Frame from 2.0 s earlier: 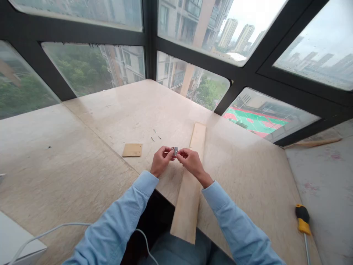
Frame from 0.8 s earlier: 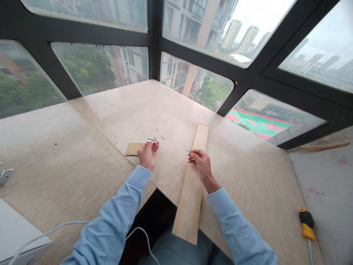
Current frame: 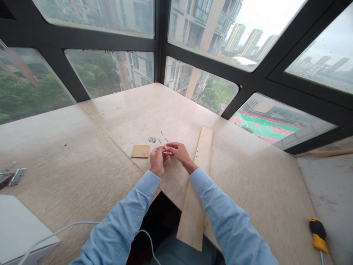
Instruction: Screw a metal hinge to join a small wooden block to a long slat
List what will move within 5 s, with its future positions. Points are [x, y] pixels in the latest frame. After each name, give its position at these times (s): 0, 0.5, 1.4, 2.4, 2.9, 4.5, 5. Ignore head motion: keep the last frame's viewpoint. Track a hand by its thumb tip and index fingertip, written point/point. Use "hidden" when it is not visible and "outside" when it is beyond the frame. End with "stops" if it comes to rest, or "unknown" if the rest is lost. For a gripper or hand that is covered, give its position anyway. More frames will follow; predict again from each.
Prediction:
long wooden slat: [197, 184] [197, 184] [182, 163] [167, 156] [163, 156] stops
yellow and black screwdriver: [319, 242] [319, 242] [319, 242] [319, 242] [317, 235] [166, 138] [164, 139]
left hand: [165, 149]/[164, 147] [189, 161]/[189, 159] [179, 180]/[184, 159] [183, 169]/[182, 157] [229, 188]/[223, 191] unknown
right hand: [167, 149]/[165, 146] [209, 169]/[206, 167] [266, 217]/[252, 211] [277, 226]/[265, 230] [310, 233]/[315, 229] [163, 134]/[164, 138] [161, 137]/[164, 139]

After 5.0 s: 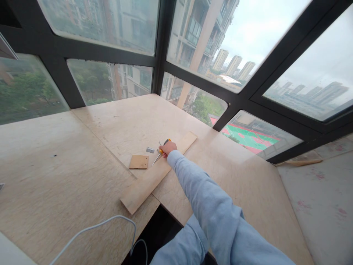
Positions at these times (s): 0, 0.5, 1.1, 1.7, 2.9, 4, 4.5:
long wooden slat: [161, 170] [161, 170] [161, 170] [161, 170] [161, 170] [175, 165] [235, 183]
right hand: [159, 147]/[162, 149] [166, 149]/[167, 151] [270, 214]/[281, 233] [302, 240]/[309, 259] [293, 240]/[306, 261] [297, 241]/[304, 261] [297, 240]/[305, 259]

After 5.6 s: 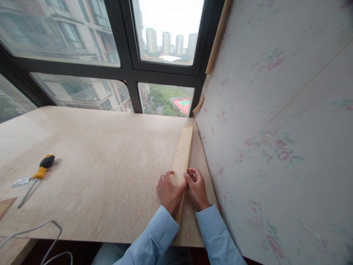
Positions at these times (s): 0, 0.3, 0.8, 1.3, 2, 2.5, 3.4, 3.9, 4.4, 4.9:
long wooden slat: [180, 169] [181, 170] [180, 170] [185, 178] [192, 183] [191, 178] stops
small metal hinge: [22, 182] [22, 182] [22, 182] [22, 182] [22, 182] [22, 182] [22, 182] [22, 182] [19, 187] [13, 184]
left hand: [184, 177]/[173, 173] [185, 177]/[174, 172] [186, 178]/[171, 171] [184, 181]/[177, 175] [192, 194]/[190, 187] [150, 192]/[156, 181] [23, 191]/[20, 188] [24, 187]/[20, 182] [20, 191]/[15, 185] [18, 183]/[15, 180]
right hand: [185, 173]/[188, 171] [187, 172]/[189, 169] [190, 172]/[189, 169] [193, 177]/[192, 172] [197, 192]/[199, 185] [169, 183]/[175, 169] [91, 184]/[99, 184] [93, 183]/[99, 183] [92, 183]/[98, 184] [88, 189]/[94, 190]

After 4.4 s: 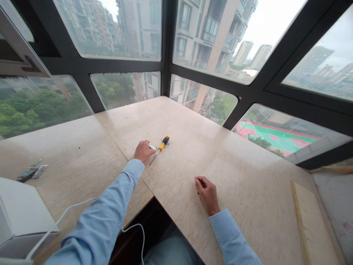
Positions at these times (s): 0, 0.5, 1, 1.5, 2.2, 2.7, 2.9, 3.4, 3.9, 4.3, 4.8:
small metal hinge: [152, 147] [168, 152] [230, 192] [284, 238] [317, 260] outside outside outside outside outside outside
left hand: [153, 150]/[150, 144] [173, 155]/[166, 149] [226, 192]/[223, 183] [281, 240]/[270, 215] outside/[298, 236] outside/[324, 260] outside outside outside outside outside/[316, 264]
right hand: [195, 179]/[193, 181] [200, 187]/[196, 187] [263, 242]/[252, 228] [297, 251]/[288, 238] outside/[333, 259] outside outside outside outside outside outside

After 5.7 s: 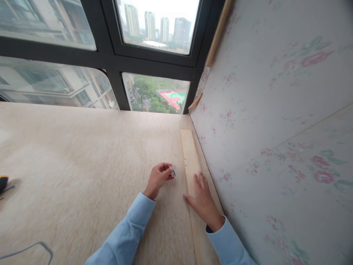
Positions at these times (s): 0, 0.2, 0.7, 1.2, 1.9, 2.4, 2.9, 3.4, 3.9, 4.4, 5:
long wooden slat: [195, 188] [192, 189] [186, 186] stops
small metal hinge: [173, 172] [171, 169] [177, 168] [178, 169] stops
left hand: [176, 168]/[173, 167] [174, 166]/[170, 164] [180, 166]/[176, 163] [179, 165]/[177, 161] [179, 165]/[176, 162] [178, 166]/[176, 163] [177, 167]/[177, 163] [132, 169]/[134, 167] outside outside outside
right hand: [188, 193]/[194, 173] [183, 202]/[191, 180] [184, 171]/[187, 157] [181, 171]/[178, 165] [181, 171]/[179, 167] [181, 171]/[180, 163] [184, 167]/[182, 162] [185, 168]/[186, 163] [142, 180]/[142, 167] [102, 219]/[104, 207] [118, 217]/[119, 208]

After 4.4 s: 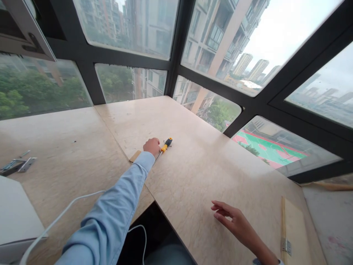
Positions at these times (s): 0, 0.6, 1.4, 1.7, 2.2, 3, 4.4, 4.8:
small metal hinge: [286, 246] [286, 246] [286, 246] [286, 246] [286, 246] [286, 246] [283, 237] [285, 240]
small metal screw: hidden hidden [317, 238] [318, 245] [315, 244] [312, 243] hidden hidden
left hand: [159, 149]/[159, 145] [167, 143]/[167, 139] [300, 232]/[293, 225] [295, 233]/[297, 235] [295, 236]/[300, 238] [293, 233]/[296, 236] [273, 238]/[289, 233] [273, 239]/[288, 230]
right hand: [216, 213]/[211, 202] [225, 224]/[219, 214] outside outside outside outside outside outside

